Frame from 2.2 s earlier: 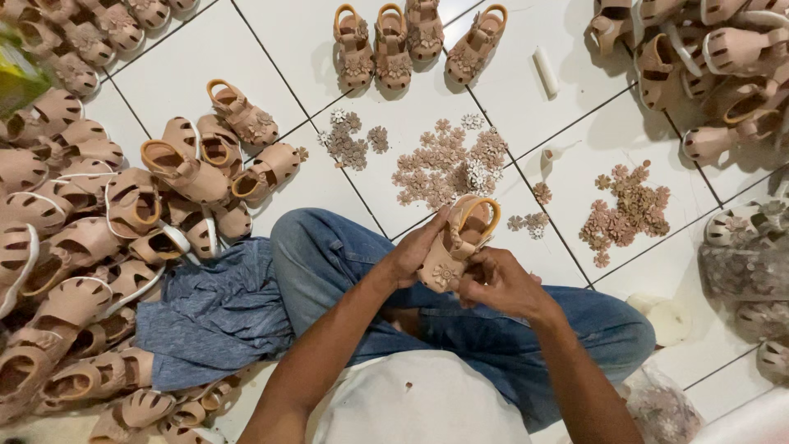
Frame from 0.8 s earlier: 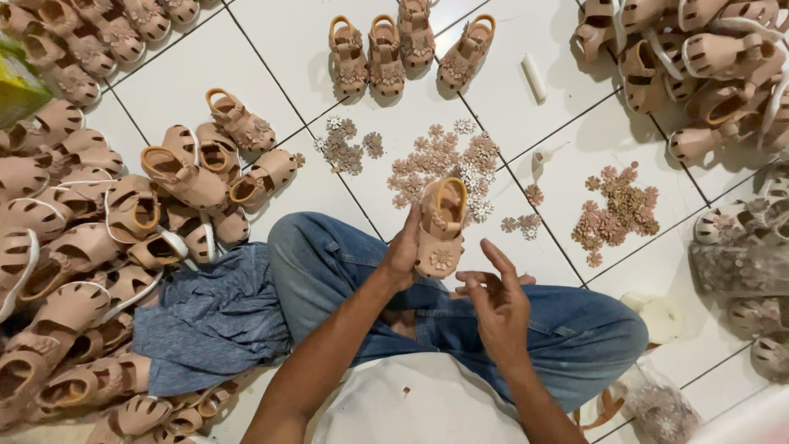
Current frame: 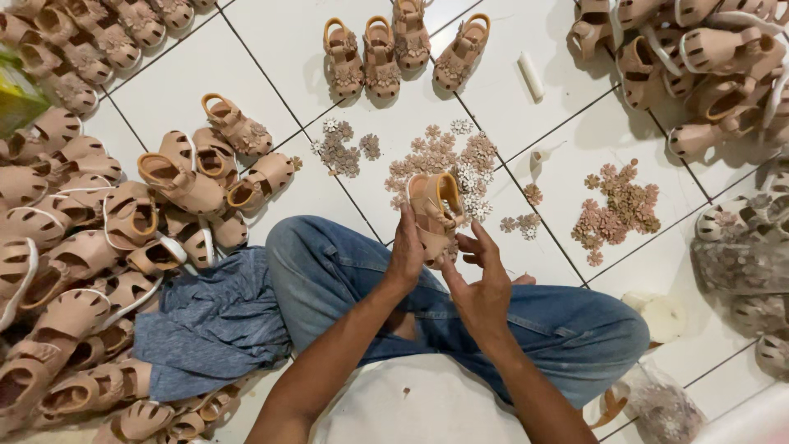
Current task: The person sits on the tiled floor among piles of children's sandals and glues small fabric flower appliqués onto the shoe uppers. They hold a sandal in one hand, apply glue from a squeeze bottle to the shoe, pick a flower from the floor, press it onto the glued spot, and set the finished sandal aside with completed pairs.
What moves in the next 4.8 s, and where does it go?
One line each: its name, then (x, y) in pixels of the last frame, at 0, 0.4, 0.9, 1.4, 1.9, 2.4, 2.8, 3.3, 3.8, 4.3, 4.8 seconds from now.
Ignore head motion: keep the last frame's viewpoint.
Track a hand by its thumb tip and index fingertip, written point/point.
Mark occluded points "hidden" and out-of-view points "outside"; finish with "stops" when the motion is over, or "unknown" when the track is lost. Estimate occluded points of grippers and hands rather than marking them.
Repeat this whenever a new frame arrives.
tan child's sandal: (434, 220) (423, 216) (423, 203) (422, 206) (411, 213) (421, 206) stops
white glue squeeze bottle: (536, 160) (536, 160) (548, 159) (535, 208) (516, 268) (504, 284) (497, 277) (498, 275) stops
left hand: (404, 209)/(419, 201) (390, 201)/(423, 199) (393, 186)/(436, 191) (391, 192)/(422, 186) (381, 198)/(422, 194) (391, 208)/(411, 186) stops
right hand: (442, 262)/(477, 223) (494, 223)/(507, 207) (537, 150)/(556, 150) (537, 216)/(532, 208) (520, 276)/(521, 261) (507, 290)/(518, 274) (502, 284)/(510, 267) stops

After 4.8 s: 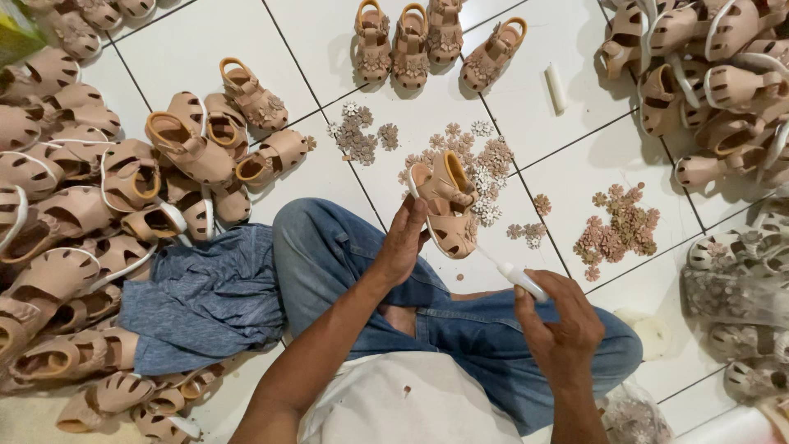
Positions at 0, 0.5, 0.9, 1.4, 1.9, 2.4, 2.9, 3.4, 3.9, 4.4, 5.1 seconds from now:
tan child's sandal: (445, 205) (450, 203) (448, 204) (447, 203) (447, 203) (435, 195) (416, 188) (411, 185) (422, 193) stops
white glue squeeze bottle: (523, 281) (534, 286) (530, 279) (528, 280) (529, 278) (548, 262) (568, 169) (568, 161) (559, 162) stops
left hand: (417, 204)/(431, 186) (425, 204)/(439, 186) (425, 206)/(435, 185) (423, 204)/(434, 182) (424, 205)/(431, 181) (407, 200)/(421, 179) (388, 192)/(400, 176) (384, 188)/(398, 176) (394, 195)/(409, 181) (395, 197)/(415, 183) (397, 197)/(416, 180)
right hand: (522, 288)/(532, 272) (531, 288)/(547, 278) (527, 286)/(539, 273) (526, 285)/(539, 272) (525, 285)/(537, 270) (543, 273)/(555, 257) (552, 169)/(563, 173) (556, 167)/(568, 166) (546, 208)/(555, 205) (509, 235)/(522, 232) (521, 217)/(515, 206)

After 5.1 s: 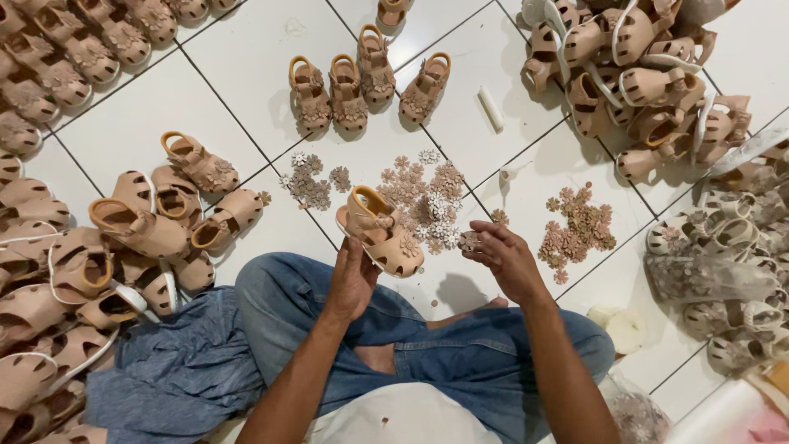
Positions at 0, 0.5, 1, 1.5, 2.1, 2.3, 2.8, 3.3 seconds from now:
tan child's sandal: (381, 232) (390, 233) (389, 237) (390, 238) (395, 241) (400, 247) (426, 257) (429, 265)
small fabric flower appliqué: (467, 242) (457, 262) (412, 271) (415, 268) (420, 266) (412, 278) (404, 302) (402, 304)
left hand: (351, 241)/(370, 219) (360, 242)/(376, 220) (365, 253)/(376, 227) (367, 254)/(378, 228) (375, 252)/(385, 227) (372, 244)/(393, 228) (400, 244)/(416, 264) (407, 249)/(425, 256)
right hand: (478, 238)/(471, 226) (464, 270)/(452, 258) (420, 276)/(425, 277) (422, 271)/(425, 273) (425, 271)/(431, 290) (450, 266)/(453, 261) (407, 302)/(419, 298) (408, 304)/(413, 298)

